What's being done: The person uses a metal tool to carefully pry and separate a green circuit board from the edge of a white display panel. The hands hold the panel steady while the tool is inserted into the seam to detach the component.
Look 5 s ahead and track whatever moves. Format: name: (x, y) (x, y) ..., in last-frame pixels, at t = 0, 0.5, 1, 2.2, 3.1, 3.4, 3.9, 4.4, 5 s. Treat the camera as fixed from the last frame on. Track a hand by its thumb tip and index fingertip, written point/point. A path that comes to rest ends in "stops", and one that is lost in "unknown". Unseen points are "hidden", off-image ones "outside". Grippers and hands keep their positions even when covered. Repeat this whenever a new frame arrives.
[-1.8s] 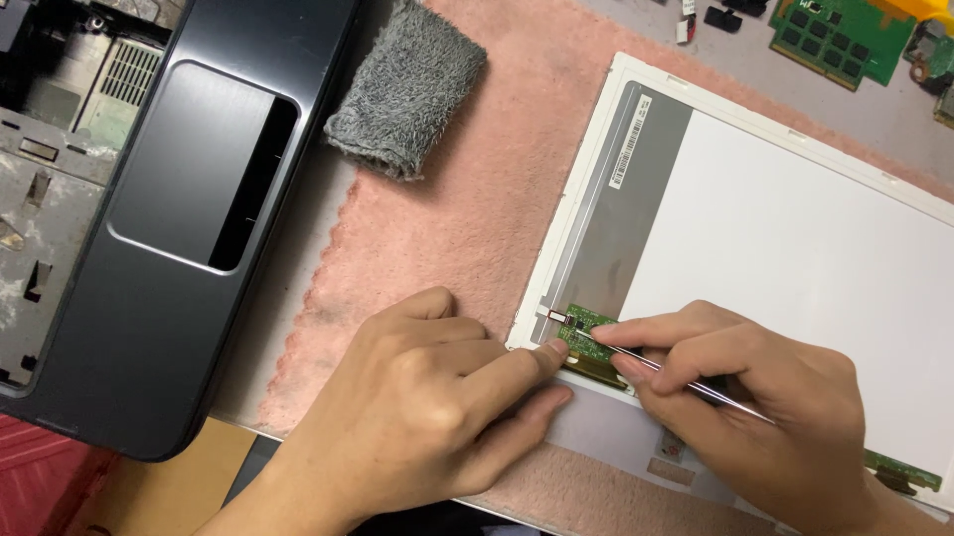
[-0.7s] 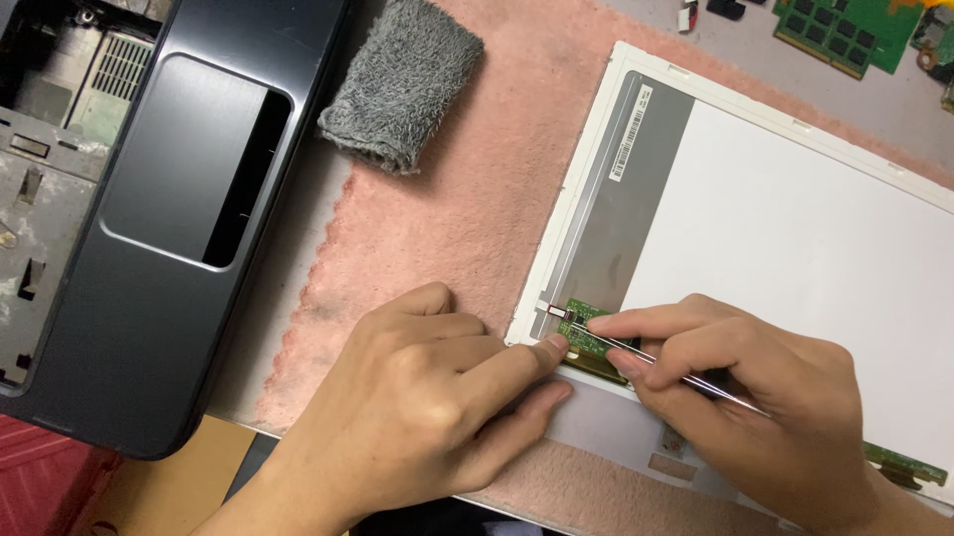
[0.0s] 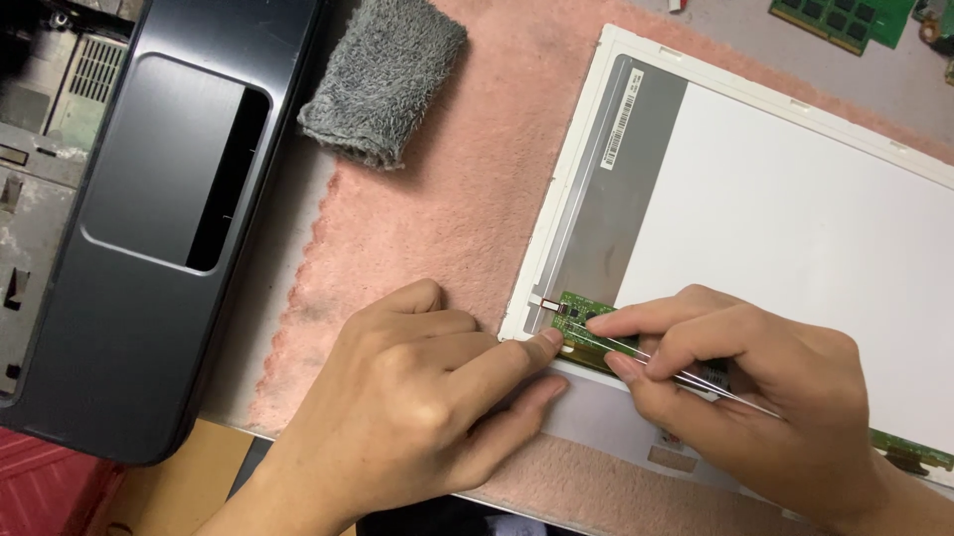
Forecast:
metal tweezers: (674, 371) (675, 371) (672, 371) (693, 352) (686, 350) stops
left hand: (565, 376)/(546, 348) (566, 375)/(548, 345) (567, 375)/(545, 348) (564, 362)/(566, 302) (565, 363)/(558, 309) stops
right hand: (620, 368)/(647, 369) (626, 368)/(649, 371) (626, 369)/(645, 372) (637, 339)/(667, 356) (636, 336)/(665, 363) (638, 335)/(667, 362) (636, 337)/(659, 362) (635, 346)/(661, 359) (638, 347)/(660, 359)

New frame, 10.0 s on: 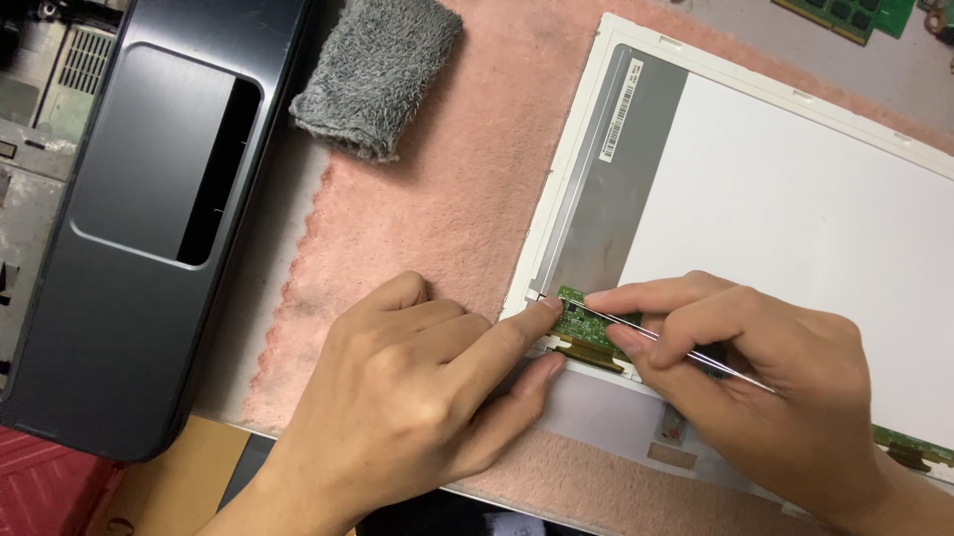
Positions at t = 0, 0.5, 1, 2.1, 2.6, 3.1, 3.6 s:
metal tweezers: (672, 345) (679, 351) (673, 351) (673, 356) (679, 360) (707, 403) hidden
left hand: (557, 353)/(555, 301) (558, 356)/(545, 300) (557, 353)/(545, 306) (559, 353)/(547, 306) (559, 365)/(545, 318) (548, 401)/(512, 399) outside/(642, 532)
right hand: (623, 338)/(648, 361) (627, 345)/(663, 357) (625, 343)/(651, 359) (621, 352)/(655, 364) (631, 358)/(658, 380) (652, 412)/(672, 407) (663, 489)/(628, 450)

